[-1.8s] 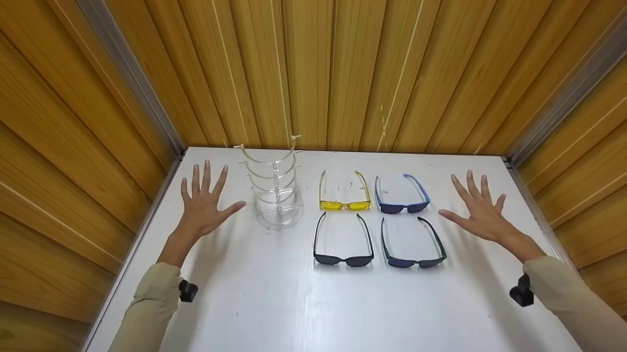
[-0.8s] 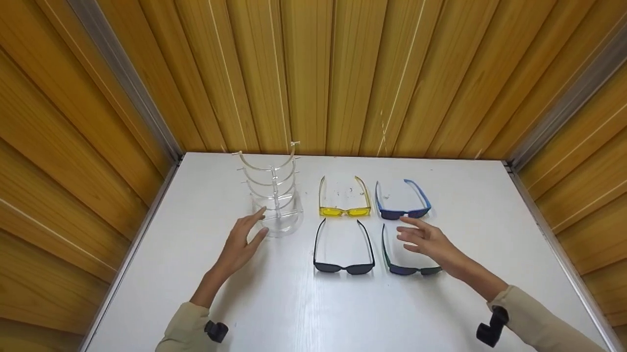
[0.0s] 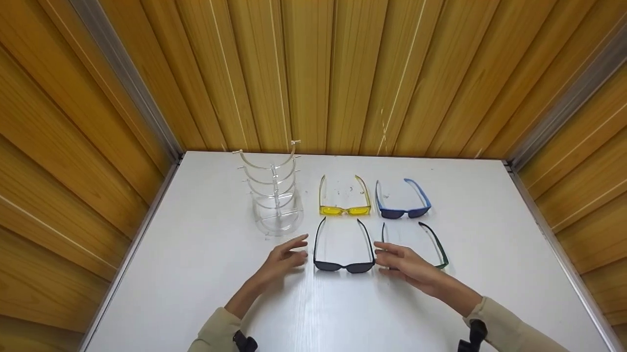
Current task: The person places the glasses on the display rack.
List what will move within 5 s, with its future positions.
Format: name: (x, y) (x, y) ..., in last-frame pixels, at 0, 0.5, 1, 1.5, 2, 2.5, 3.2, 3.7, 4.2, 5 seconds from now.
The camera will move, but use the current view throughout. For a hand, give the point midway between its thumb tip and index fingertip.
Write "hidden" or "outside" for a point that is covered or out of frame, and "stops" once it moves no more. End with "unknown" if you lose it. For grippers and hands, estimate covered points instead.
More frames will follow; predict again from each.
black sunglasses: (344, 266) (344, 266) (338, 270) (321, 271) (299, 261) (289, 247) (282, 222) (278, 213) stops
left hand: (311, 248) (322, 255) (315, 261) (296, 268) (274, 260) (265, 246) (256, 220) (255, 210) (255, 210) (252, 224)
right hand: (381, 253) (379, 263) (372, 263) (352, 258) (330, 246) (320, 234) (311, 211) (309, 204) (309, 204) (330, 208)

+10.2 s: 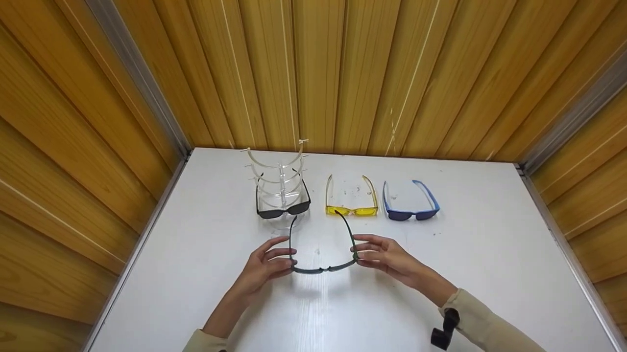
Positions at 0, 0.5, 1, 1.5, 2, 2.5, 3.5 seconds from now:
green-framed sunglasses: (324, 269) (316, 264) (307, 258) (296, 252) (290, 235) (287, 214) (284, 199)
left hand: (296, 254) (286, 250) (276, 246) (265, 239) (260, 223) (260, 206) (258, 194)
right hand: (361, 249) (352, 245) (341, 238) (331, 232) (325, 220) (322, 201) (315, 188)

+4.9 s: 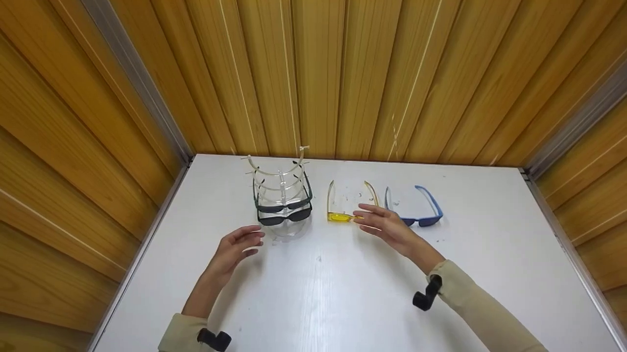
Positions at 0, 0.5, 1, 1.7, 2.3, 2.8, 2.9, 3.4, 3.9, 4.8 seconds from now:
yellow glasses: (353, 217) (353, 217) (353, 217) (353, 217) (354, 217) (355, 217) (355, 218) (357, 234) (360, 242) (358, 262)
left hand: (265, 236) (299, 245) (322, 237) (335, 222) (335, 220) (335, 218) (335, 218) (332, 227) (334, 235) (332, 253)
right hand: (365, 215) (390, 226) (395, 229) (390, 227) (387, 226) (387, 225) (388, 225) (393, 234) (394, 241) (391, 253)

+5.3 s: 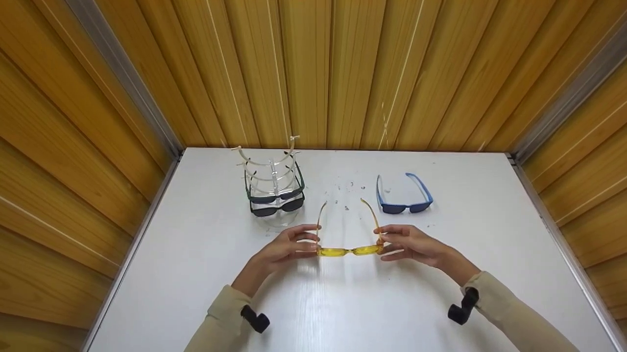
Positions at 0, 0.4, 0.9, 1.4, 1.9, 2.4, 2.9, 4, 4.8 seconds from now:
yellow glasses: (350, 250) (348, 250) (342, 249) (334, 249) (328, 247) (320, 241) (311, 241) (298, 232) (292, 219)
left hand: (323, 241) (321, 238) (314, 237) (305, 237) (299, 234) (291, 231) (282, 231) (266, 224) (260, 214)
right hand: (383, 240) (382, 239) (377, 235) (369, 234) (364, 230) (355, 224) (346, 223) (335, 213) (327, 202)

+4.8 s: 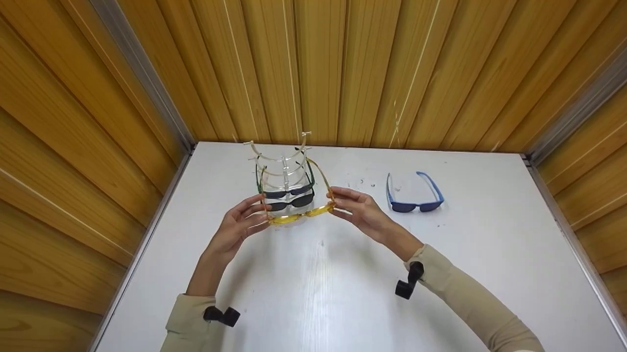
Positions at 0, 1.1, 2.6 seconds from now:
yellow glasses: (302, 215) (292, 197) (287, 180)
left hand: (270, 209) (261, 192) (258, 178)
right hand: (337, 199) (328, 185) (320, 171)

